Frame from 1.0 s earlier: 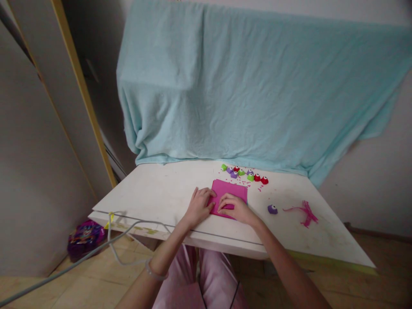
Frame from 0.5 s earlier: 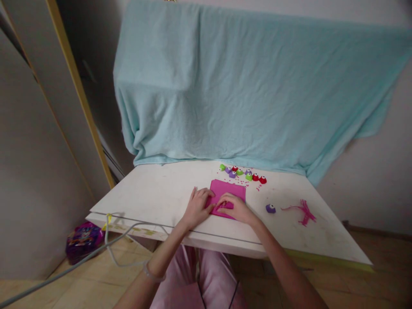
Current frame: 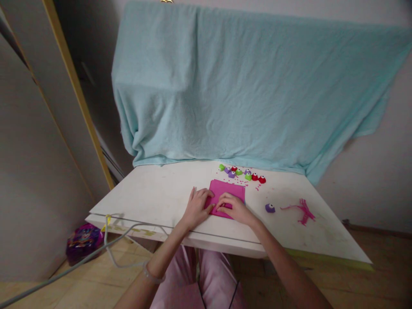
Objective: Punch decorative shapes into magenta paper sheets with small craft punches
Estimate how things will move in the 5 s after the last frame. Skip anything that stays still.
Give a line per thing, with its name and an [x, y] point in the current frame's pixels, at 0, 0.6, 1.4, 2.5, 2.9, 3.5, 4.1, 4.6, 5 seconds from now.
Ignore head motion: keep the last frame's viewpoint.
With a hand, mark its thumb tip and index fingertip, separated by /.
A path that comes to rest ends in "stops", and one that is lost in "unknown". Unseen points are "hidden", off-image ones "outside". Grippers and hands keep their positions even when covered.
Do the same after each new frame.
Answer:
punched magenta paper strip: hidden hidden hidden [228, 219] [231, 219] [224, 213] [224, 209] [224, 214] [224, 213]
left hand: [213, 205]/[215, 198] [214, 205]/[215, 198] [216, 205]/[215, 198] [215, 205]/[215, 198] [216, 205]/[215, 198] [216, 206]/[218, 197] [212, 207]/[218, 198] [230, 207]/[231, 205] [228, 211]/[230, 208]
right hand: [218, 209]/[217, 210] [224, 215]/[221, 207] [229, 216]/[228, 215] [234, 217]/[233, 216] [235, 215]/[230, 206] [230, 212]/[231, 211] [231, 210]/[230, 211] [233, 213]/[234, 211] [233, 213]/[233, 211]

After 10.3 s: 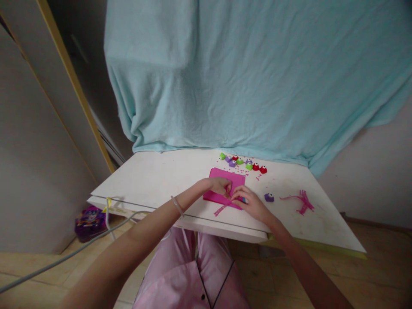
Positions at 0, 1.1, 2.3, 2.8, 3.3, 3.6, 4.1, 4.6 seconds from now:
magenta paper sheet: [225, 186] [225, 186] [226, 187] [226, 187] [227, 186] [226, 185] [245, 219] [247, 223]
punched magenta paper strip: [222, 208] [227, 208] [251, 200] [312, 209] stops
left hand: [228, 199]/[228, 193] [234, 201]/[228, 192] [232, 201]/[228, 193] [241, 205]/[231, 190] [237, 205]/[241, 190] [237, 200]/[240, 198] [242, 192]/[239, 190] [240, 205]/[237, 198]
right hand: [234, 201]/[232, 201] [240, 203]/[238, 204] [265, 206]/[262, 205] [318, 208]/[323, 204] [308, 213]/[305, 207] [286, 211]/[283, 204] [261, 206]/[249, 197] [267, 207]/[262, 199]

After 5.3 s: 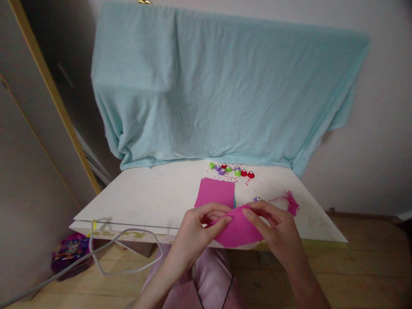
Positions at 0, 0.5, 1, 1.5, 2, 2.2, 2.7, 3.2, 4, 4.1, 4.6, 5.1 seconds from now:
magenta paper sheet: [238, 227] [237, 232] [239, 229] [238, 226] [238, 227] [238, 232] [238, 232] [237, 237] [238, 237] [238, 237] [235, 240] [237, 236]
left hand: [233, 218]/[234, 212] [233, 216]/[233, 213] [231, 216]/[231, 212] [225, 213]/[229, 208] [227, 214]/[228, 209] [229, 219]/[232, 212] [230, 221]/[234, 213] [225, 223]/[235, 214] [228, 227]/[234, 223] [228, 226]/[234, 222] [220, 217]/[224, 214] [213, 190]/[213, 190]
right hand: [247, 211]/[244, 211] [246, 213]/[243, 213] [249, 211]/[245, 208] [249, 209]/[246, 204] [249, 209]/[246, 205] [240, 215]/[239, 211] [239, 219]/[236, 220] [239, 220]/[236, 220] [239, 221]/[235, 225] [238, 221]/[234, 223] [240, 220]/[235, 222] [245, 211]/[237, 209]

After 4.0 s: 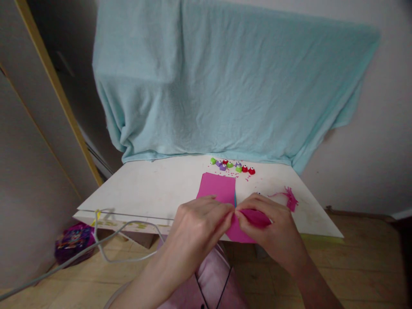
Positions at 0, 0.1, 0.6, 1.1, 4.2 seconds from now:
magenta paper sheet: [241, 227] [241, 227] [238, 230] [239, 227] [227, 225]
left hand: [231, 218]/[237, 214] [231, 217]/[237, 214] [223, 208]/[227, 206] [217, 183]/[216, 183] [221, 232]/[215, 231]
right hand: [241, 213]/[238, 216] [241, 212]/[237, 214] [242, 211]/[238, 213] [248, 203]/[240, 201] [259, 212]/[253, 203]

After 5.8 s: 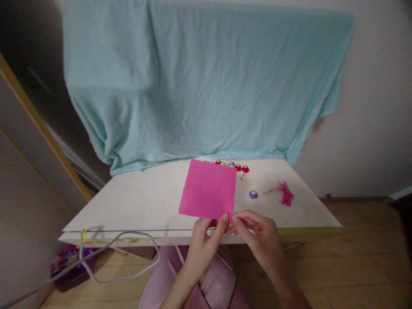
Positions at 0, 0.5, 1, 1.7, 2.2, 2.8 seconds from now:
magenta paper sheet: [209, 191] [204, 188] [204, 189] [195, 198] [187, 207] [183, 207]
left hand: [227, 218]/[229, 223] [223, 216]/[225, 219] [223, 219]/[227, 223] [227, 226]/[228, 224] [223, 227]/[223, 221] [219, 226]/[219, 217]
right hand: [235, 218]/[228, 219] [232, 221]/[229, 221] [232, 224]/[230, 222] [236, 229]/[232, 230] [232, 227]/[228, 231] [232, 220]/[225, 218]

